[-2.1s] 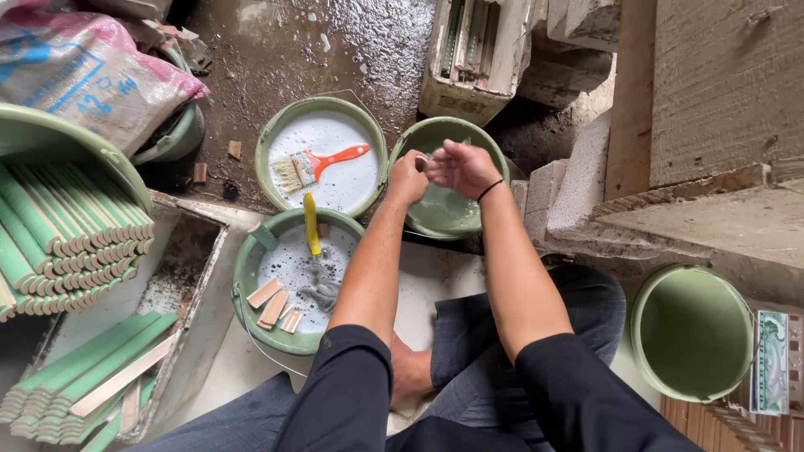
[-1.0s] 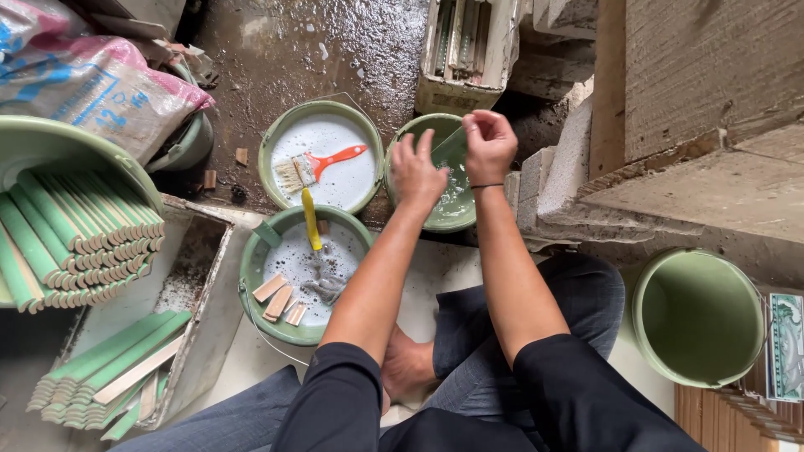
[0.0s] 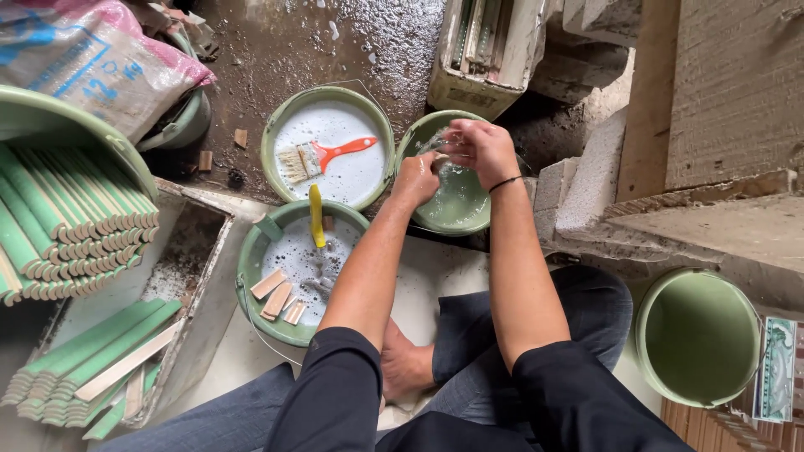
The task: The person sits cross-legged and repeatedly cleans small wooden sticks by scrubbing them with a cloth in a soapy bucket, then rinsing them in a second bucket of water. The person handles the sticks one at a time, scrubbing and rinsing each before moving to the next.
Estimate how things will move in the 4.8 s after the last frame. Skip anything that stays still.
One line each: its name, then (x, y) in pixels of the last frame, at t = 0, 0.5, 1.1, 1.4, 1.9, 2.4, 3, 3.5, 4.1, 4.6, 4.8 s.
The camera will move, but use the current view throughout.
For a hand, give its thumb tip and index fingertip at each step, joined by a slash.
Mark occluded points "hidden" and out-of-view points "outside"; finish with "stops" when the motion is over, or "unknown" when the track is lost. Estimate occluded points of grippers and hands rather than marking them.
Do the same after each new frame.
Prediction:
green curved trim stick: (438, 158) (432, 159) (436, 168) (433, 164) (427, 159) (432, 163) (473, 161) (458, 177) (445, 191) (437, 166) (441, 165)
left hand: (431, 172)/(442, 166) (427, 165)/(436, 160) (437, 177)/(438, 168) (429, 167)/(432, 152) (436, 168)/(432, 153) (426, 171)/(430, 155) (507, 126)/(524, 122) unknown
right hand: (460, 124)/(452, 121) (461, 133)/(450, 142) (463, 171)/(463, 170) (439, 133)/(432, 139) (457, 141)/(446, 151) (465, 164)/(464, 167) (529, 152)/(524, 143) (508, 166)/(506, 158) (466, 180)/(464, 170) (466, 157)/(471, 159) (469, 160)/(465, 163)

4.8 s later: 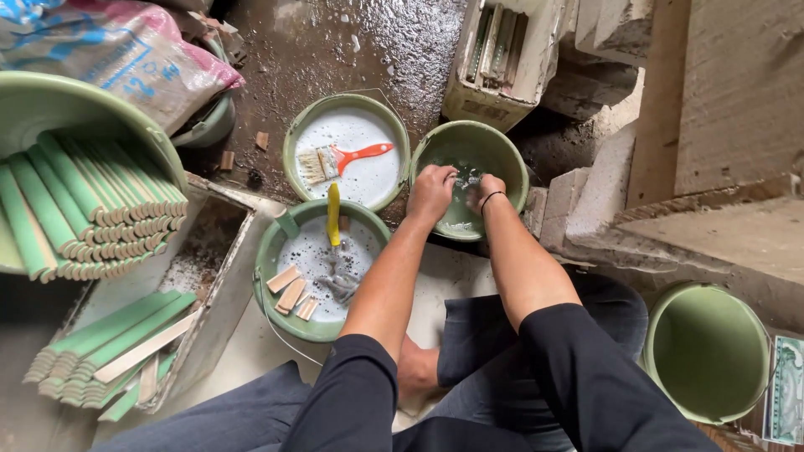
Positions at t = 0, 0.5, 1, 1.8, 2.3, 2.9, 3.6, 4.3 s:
green curved trim stick: (454, 177) (465, 174) (464, 179) (462, 186) (443, 203) (15, 258) (15, 233) (26, 241)
left hand: (450, 178)/(454, 172) (467, 183)/(473, 181) (618, 46)/(590, 69) (455, 187)/(456, 183) (440, 188)/(444, 180) outside (135, 259)/(47, 231) (322, 298)/(327, 284)
right hand: (479, 175)/(475, 177) (493, 153)/(484, 143) (571, 165)/(564, 154) (467, 187)/(466, 178) (486, 177)/(482, 165) (474, 182)/(467, 174) (472, 185)/(465, 178) (354, 284)/(346, 272)

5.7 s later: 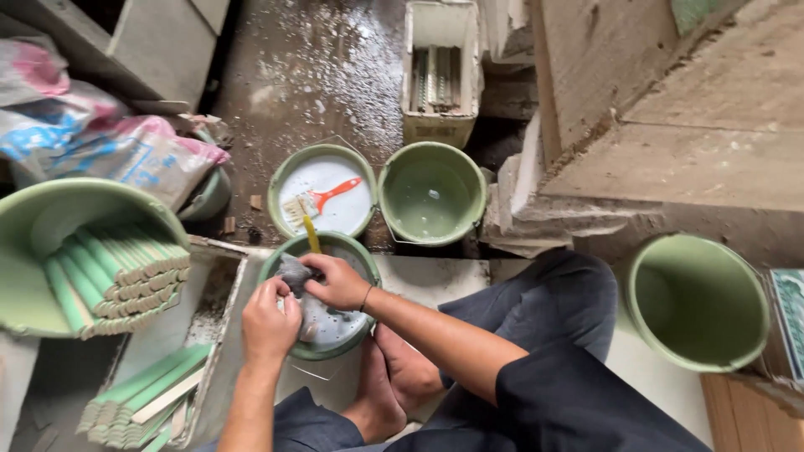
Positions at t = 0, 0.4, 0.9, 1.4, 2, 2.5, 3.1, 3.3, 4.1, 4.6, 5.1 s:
tan-backed curved trim stick: hidden (275, 287) (285, 278) (292, 280) (290, 276) (294, 274) (293, 257) (307, 251) stops
grey cloth: (294, 271) (286, 277) (290, 271) (296, 271) (302, 285) (295, 274) (294, 268) (313, 249) (309, 271) (310, 267) (310, 275)
left hand: (288, 295)/(285, 293) (272, 288)/(269, 274) (287, 274)/(285, 268) (287, 274)/(287, 268) (275, 272)/(277, 266) (286, 275)/(288, 266) (290, 281)/(280, 258) (296, 277)/(299, 266) (297, 280)/(300, 271) stops
right hand: (309, 281)/(294, 264) (300, 285)/(287, 267) (302, 279)/(291, 260) (305, 277)/(297, 265) (308, 280)/(301, 269) (301, 276)/(297, 266) (300, 254)/(299, 245) (321, 232)/(318, 228) (310, 249)/(314, 251) (307, 246)/(312, 253) (305, 253)/(312, 259)

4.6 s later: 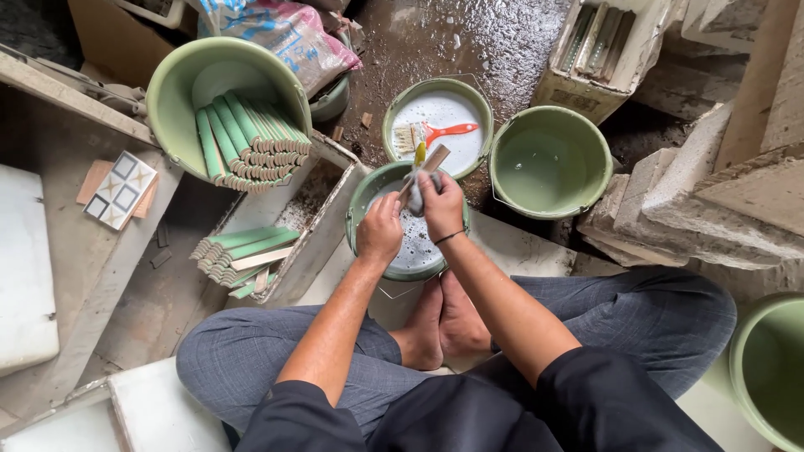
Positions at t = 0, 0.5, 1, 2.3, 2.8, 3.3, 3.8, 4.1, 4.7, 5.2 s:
tan-backed curved trim stick: (413, 180) (411, 183) (416, 184) (404, 189) (399, 189) (397, 198) (386, 213) (388, 208) (367, 205) (356, 169)
grey cloth: (420, 190) (415, 198) (420, 194) (425, 188) (433, 178) (425, 192) (436, 194) (431, 190) (431, 213) (411, 212)
left hand: (395, 202)/(399, 196) (392, 205)/(396, 197) (396, 205)/(399, 197) (403, 193)/(397, 196) (394, 179)/(399, 203) (399, 182)/(401, 205) (410, 187)/(405, 211) (402, 184)/(404, 209) (409, 192)/(397, 202) (359, 172)/(361, 181)
right hand: (415, 172)/(417, 180) (410, 179)/(413, 187) (415, 172)/(418, 182) (433, 164)/(434, 188) (454, 150)/(426, 148) (422, 174)/(424, 183) (424, 168)/(428, 181) (426, 173)/(426, 187) (408, 219)/(412, 211) (390, 208)/(396, 200)

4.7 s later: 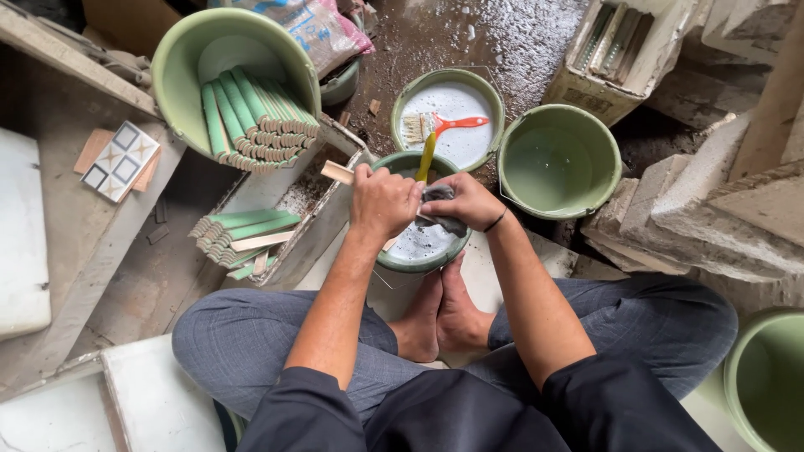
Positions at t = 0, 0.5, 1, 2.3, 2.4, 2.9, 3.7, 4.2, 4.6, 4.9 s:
tan-backed curved trim stick: (377, 192) (368, 155) (382, 156) (417, 195) (419, 204) (424, 229) (417, 225) (414, 205) (403, 188) (391, 185)
grey cloth: (441, 205) (421, 203) (416, 200) (436, 181) (439, 180) (453, 171) (442, 181) (435, 183) (448, 171) (446, 174)
left hand: (421, 182)/(407, 192) (372, 158)/(372, 168) (388, 166)/(389, 176) (415, 196)/(412, 179) (419, 204)/(417, 186) (428, 222)/(422, 213) (423, 215)/(418, 207) (418, 205)/(416, 191) (396, 199)/(402, 194) (398, 176)/(394, 194)
right hand: (418, 209)/(422, 202) (400, 197)/(406, 189) (397, 198)/(405, 191) (423, 170)/(430, 168) (431, 165)/(436, 164) (447, 158)/(449, 164) (435, 168)/(437, 175) (428, 168)/(430, 174) (435, 160)/(440, 169) (436, 160)/(433, 172)

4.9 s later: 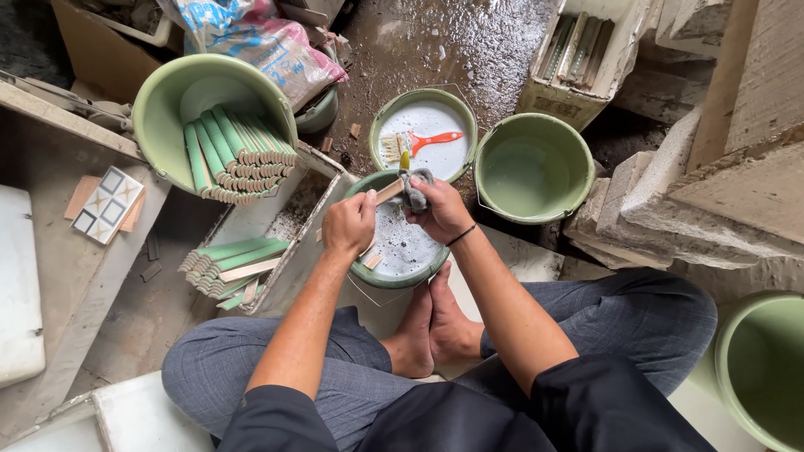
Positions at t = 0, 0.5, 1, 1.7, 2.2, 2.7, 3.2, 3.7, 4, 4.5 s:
tan-backed curved trim stick: (368, 205) (366, 210) (363, 211) (352, 173) (333, 172) (369, 183) (360, 182) (403, 186) (409, 203) (406, 224)
grey cloth: (417, 190) (414, 195) (412, 203) (414, 204) (411, 194) (397, 204) (394, 210) (423, 187) (428, 182) (431, 185)
left hand: (373, 195)/(372, 213) (373, 200)/(371, 219) (372, 201)/(366, 221) (358, 183)/(354, 174) (337, 178)/(340, 187) (370, 191)/(370, 200) (364, 191)/(369, 205) (403, 219)/(398, 232) (398, 236)/(398, 248) (395, 249)/(393, 258)
right hand: (406, 177)/(405, 188) (406, 171)/(401, 195) (407, 179)/(392, 190) (388, 205)/(395, 205) (402, 183)/(398, 181) (379, 206)/(385, 192) (379, 216)/(384, 196) (409, 184)/(419, 175) (417, 178)/(427, 173) (417, 180)/(427, 178)

